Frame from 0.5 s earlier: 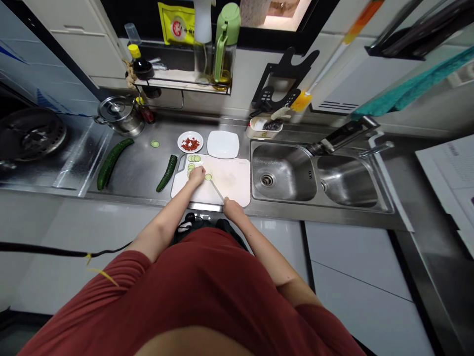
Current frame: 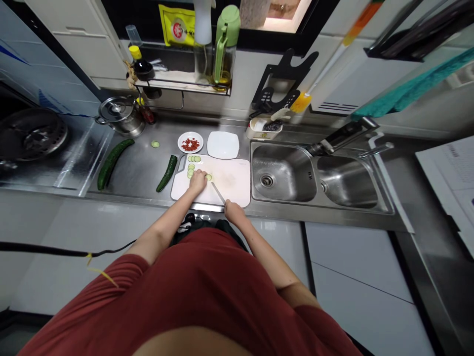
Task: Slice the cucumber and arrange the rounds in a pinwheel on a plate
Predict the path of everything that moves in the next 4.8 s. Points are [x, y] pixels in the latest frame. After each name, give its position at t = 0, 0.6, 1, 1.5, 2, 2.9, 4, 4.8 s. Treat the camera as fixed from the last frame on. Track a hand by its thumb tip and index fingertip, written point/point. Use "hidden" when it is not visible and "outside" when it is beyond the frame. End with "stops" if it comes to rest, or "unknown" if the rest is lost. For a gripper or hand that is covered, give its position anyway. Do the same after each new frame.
kitchen knife: [219, 194] [233, 189] [231, 186] [231, 184] stops
cucumber slice: [209, 177] [209, 176] [209, 177] [193, 177] [191, 177] hidden hidden hidden
cucumber slice: [197, 158] [197, 158] [197, 158] [197, 158] [197, 158] [197, 158] [210, 174] [208, 177]
left hand: [205, 178]/[207, 175] [207, 176]/[208, 176] [206, 177]/[207, 176] [189, 178]/[191, 176] [186, 179]/[188, 177] [195, 162]/[195, 156] [207, 174]/[207, 172] [204, 176]/[206, 172]
right hand: [227, 207]/[226, 206] [235, 199]/[237, 194] [234, 197]/[236, 192] [234, 194]/[236, 192] [233, 194]/[235, 191] [234, 194]/[234, 195] stops

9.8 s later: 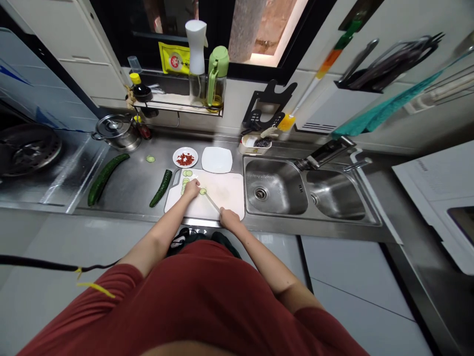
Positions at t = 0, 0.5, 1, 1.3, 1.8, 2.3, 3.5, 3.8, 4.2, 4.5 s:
kitchen knife: [214, 204] [212, 201] [214, 204] [212, 202] [212, 202] [214, 205] [227, 195] stops
cucumber slice: [203, 191] [203, 191] [203, 191] [203, 191] [203, 191] [203, 191] [204, 190] [204, 191] [192, 194] [186, 196]
left hand: [198, 188]/[199, 186] [198, 188]/[199, 186] [198, 189]/[199, 186] [199, 189]/[199, 186] [198, 188]/[199, 186] [198, 188]/[200, 186] [204, 192]/[203, 190] [202, 191]/[202, 189] [190, 194]/[190, 193] [183, 196]/[183, 193]
right hand: [222, 216]/[221, 214] [220, 211]/[218, 210] [223, 216]/[222, 215] [221, 213]/[219, 212] [221, 213]/[219, 212] [223, 218]/[222, 216] [231, 206]/[231, 204] stops

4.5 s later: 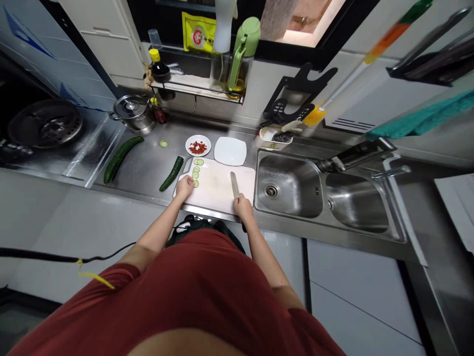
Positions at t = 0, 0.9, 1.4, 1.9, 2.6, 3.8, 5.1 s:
kitchen knife: [236, 188] [235, 188] [235, 187] [235, 187] [234, 187] [223, 194] [222, 194]
cucumber slice: [200, 161] [200, 161] [201, 161] [209, 167] [213, 179] stops
left hand: [192, 184]/[192, 181] [190, 180]/[191, 177] [201, 163]/[200, 159] [209, 166]/[206, 165] [215, 181]/[209, 177] [209, 178]/[210, 176] [209, 178]/[209, 176]
right hand: [238, 199]/[238, 199] [238, 199]/[237, 199] [238, 199]/[237, 199] [238, 199]/[237, 199] [237, 199]/[237, 199] [230, 205]/[228, 204] [230, 204]/[229, 203]

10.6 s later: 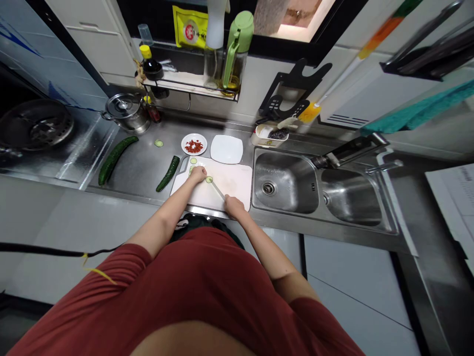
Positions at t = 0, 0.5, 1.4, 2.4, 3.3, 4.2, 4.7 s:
kitchen knife: [219, 191] [219, 189] [222, 194] [235, 184] stops
cucumber slice: [209, 179] [209, 179] [209, 179] [210, 183] [189, 187] stops
left hand: [205, 178]/[206, 175] [205, 178]/[206, 175] [206, 175]/[207, 175] [209, 182]/[209, 181] [187, 186]/[185, 184] [190, 164]/[191, 159] [193, 161]/[193, 158]
right hand: [227, 202]/[226, 201] [226, 201]/[224, 200] [230, 207]/[229, 206] [237, 195]/[238, 194] stops

